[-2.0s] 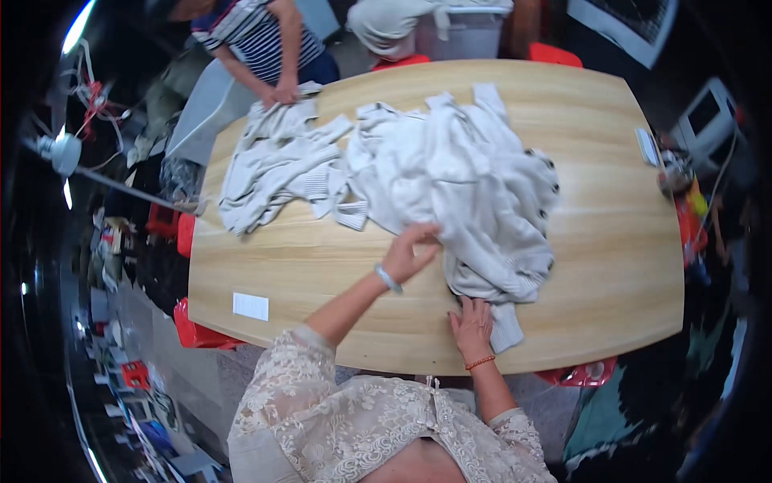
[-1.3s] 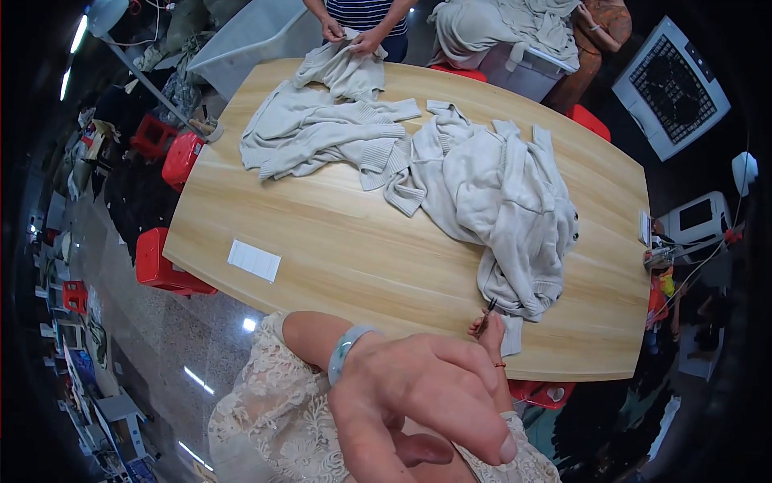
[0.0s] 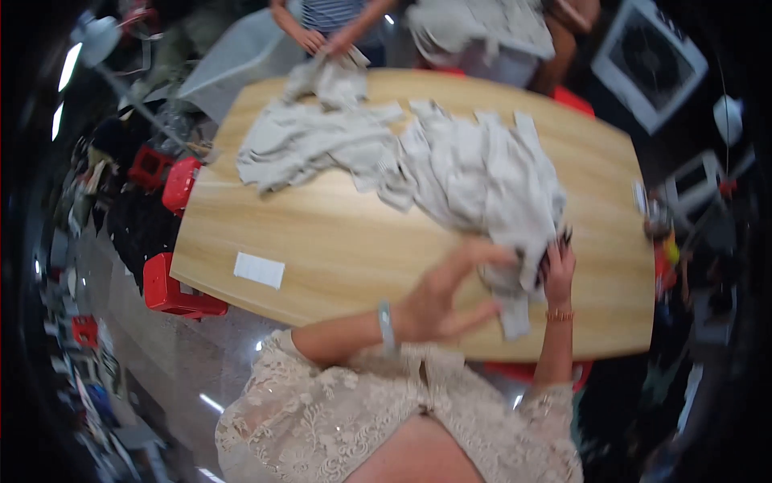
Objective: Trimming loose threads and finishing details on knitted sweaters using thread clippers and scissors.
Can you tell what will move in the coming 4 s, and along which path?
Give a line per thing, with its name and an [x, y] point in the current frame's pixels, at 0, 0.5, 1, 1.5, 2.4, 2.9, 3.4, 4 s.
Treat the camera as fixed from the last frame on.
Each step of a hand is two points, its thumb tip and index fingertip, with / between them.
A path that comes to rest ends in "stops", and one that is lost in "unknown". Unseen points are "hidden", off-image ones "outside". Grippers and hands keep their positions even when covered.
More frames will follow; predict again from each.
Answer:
black thread snips: [566, 238] [492, 276] [454, 301] [548, 280] [562, 297] [521, 278] [424, 275] [419, 266]
light grey buttoned cardigan: [525, 217] [455, 250] [402, 237] [435, 256] [436, 273] [424, 268] [437, 260] [438, 259]
left hand: [493, 305]/[506, 255] [382, 236]/[391, 231] [279, 281]/[270, 234] [333, 231]/[335, 224] [353, 252]/[361, 239] [369, 260]/[370, 253] [399, 268]/[393, 257] [386, 273]/[392, 254]
right hand: [550, 241]/[546, 239] [478, 276]/[482, 269] [454, 307]/[458, 293] [541, 278]/[543, 275] [549, 295]/[551, 301] [509, 276]/[506, 270] [401, 278]/[407, 255] [398, 276]/[401, 253]

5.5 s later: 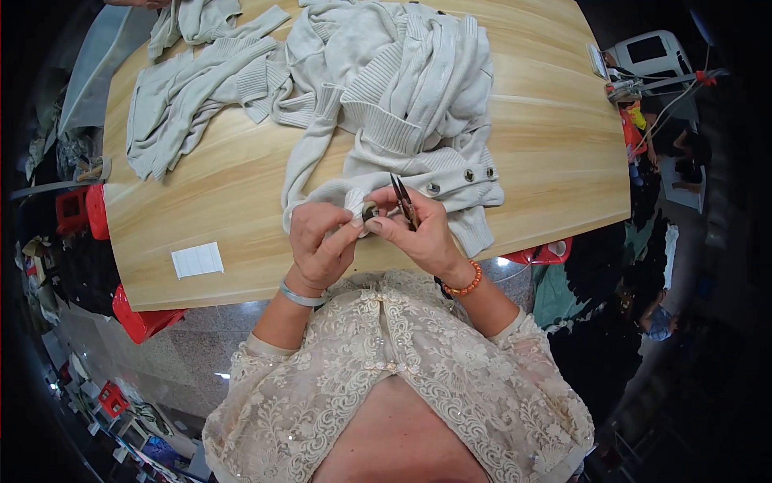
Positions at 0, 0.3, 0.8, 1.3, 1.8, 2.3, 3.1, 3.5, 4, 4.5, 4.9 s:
black thread snips: [404, 202] [407, 240] [419, 199] [388, 227] [356, 260] [432, 203] [423, 204] [403, 215] [381, 223] [394, 220] [448, 164]
light grey buttoned cardigan: [392, 179] [390, 186] [386, 186] [375, 188] [389, 187] [375, 191] [379, 189] [376, 188] [378, 188] [393, 184] [378, 189]
left hand: [351, 220]/[356, 221] [359, 234]/[362, 237] [295, 209]/[282, 203] [271, 222]/[264, 209] [318, 224]/[338, 225] [307, 213]/[309, 199] [302, 215]/[303, 199] [304, 219]/[303, 208] [304, 217]/[303, 204] [347, 235]/[345, 216] [331, 240]/[327, 225]
right hand: [373, 222]/[377, 202] [386, 243]/[387, 235] [389, 216]/[396, 179] [386, 216]/[381, 207] [367, 247]/[360, 236] [418, 203]/[412, 215] [399, 208]/[393, 204] [398, 214]/[398, 199] [382, 225]/[381, 211] [391, 218]/[393, 201] [446, 168]/[453, 164]

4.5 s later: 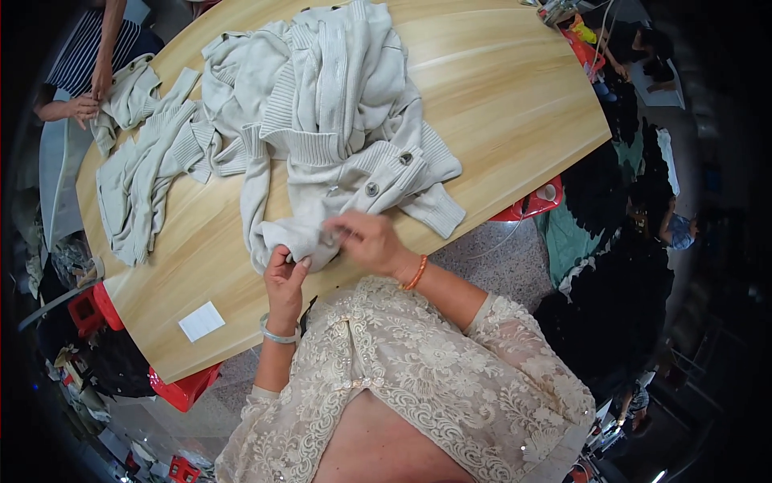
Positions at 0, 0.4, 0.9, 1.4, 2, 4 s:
black thread snips: [343, 232] [390, 152] [449, 151] [467, 182] [376, 167] [355, 141]
light grey buttoned cardigan: [332, 197] [329, 204] [336, 199] [340, 205] [327, 214] [128, 300]
left hand: [307, 260]/[300, 243] [303, 266]/[297, 254] [367, 215]/[360, 191] [281, 236]/[271, 230] [333, 260]/[308, 233] unknown
right hand: [339, 231]/[335, 214] [388, 158]/[395, 150] [432, 154]/[428, 162] [456, 179]/[447, 185] [355, 192]/[345, 191] [328, 166]/[295, 181]

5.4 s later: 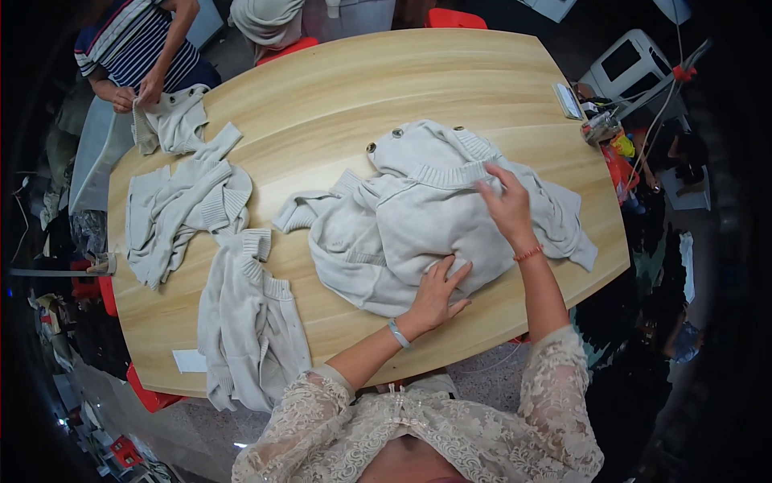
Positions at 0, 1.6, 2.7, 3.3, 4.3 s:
black thread snips: hidden [674, 215] [665, 259] [664, 238] [662, 197]
light grey buttoned cardigan: [416, 229] [527, 268] [580, 319] [559, 290] [539, 289]
pile of light grey cardigans: [489, 193] [463, 184] stops
left hand: [464, 299]/[468, 264] [436, 248]/[433, 239] [530, 273]/[539, 215] [536, 294]/[540, 274] [433, 314]/[429, 307]
right hand: [483, 187]/[489, 170] [657, 215]/[657, 200] [653, 260]/[650, 244] [643, 241]/[641, 229] [638, 190]/[630, 185]

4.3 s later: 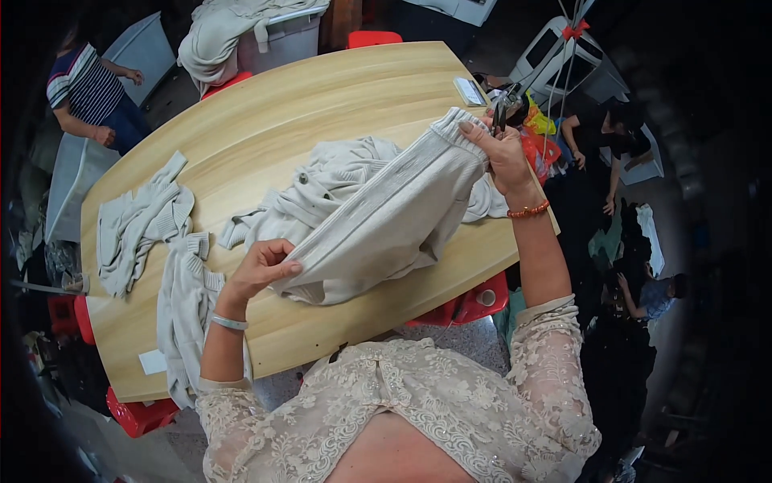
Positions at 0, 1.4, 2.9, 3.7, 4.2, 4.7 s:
black thread snips: [498, 121] [389, 261] [372, 248] [363, 283] [361, 282] [345, 306]
light grey buttoned cardigan: [380, 229] [331, 269] [305, 278] stops
left hand: [300, 268]/[299, 264] [356, 231]/[369, 197] [322, 279]/[331, 289] [326, 289]/[332, 279] [323, 307]/[326, 291] [320, 308]/[325, 293]
right hand: [463, 122]/[458, 122] [382, 265]/[382, 261] [355, 264]/[350, 271] [352, 282]/[344, 274] [353, 292]/[347, 274] [360, 314]/[350, 288]

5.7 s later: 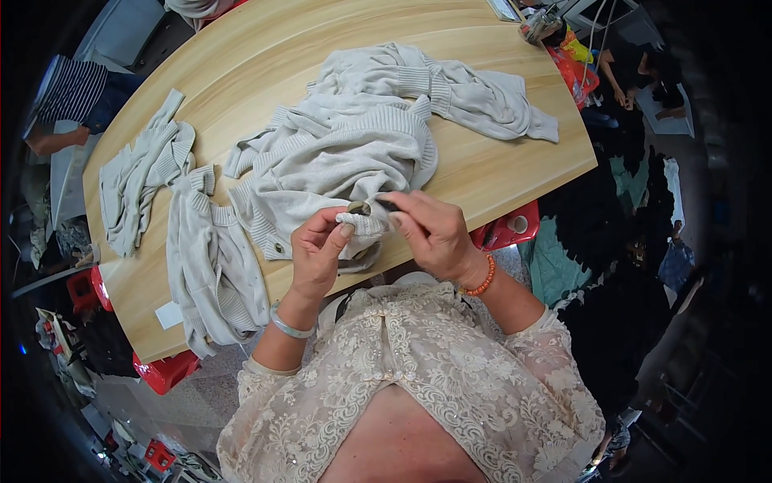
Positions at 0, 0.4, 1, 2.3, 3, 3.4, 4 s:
black thread snips: [388, 205] [397, 202] [381, 217] [375, 212] [396, 198] [392, 183] [430, 149]
left hand: [348, 227]/[351, 209] [369, 223]/[372, 207] [353, 223]/[353, 204] [355, 222]/[350, 206] [355, 217]/[351, 199] [352, 221]/[355, 201] [339, 203]/[341, 186]
right hand: [398, 214]/[392, 193] [382, 220]/[385, 184] [394, 227]/[388, 203] [385, 226]/[389, 203] [378, 214]/[392, 191] [373, 204]/[372, 205] [410, 161]/[410, 163]

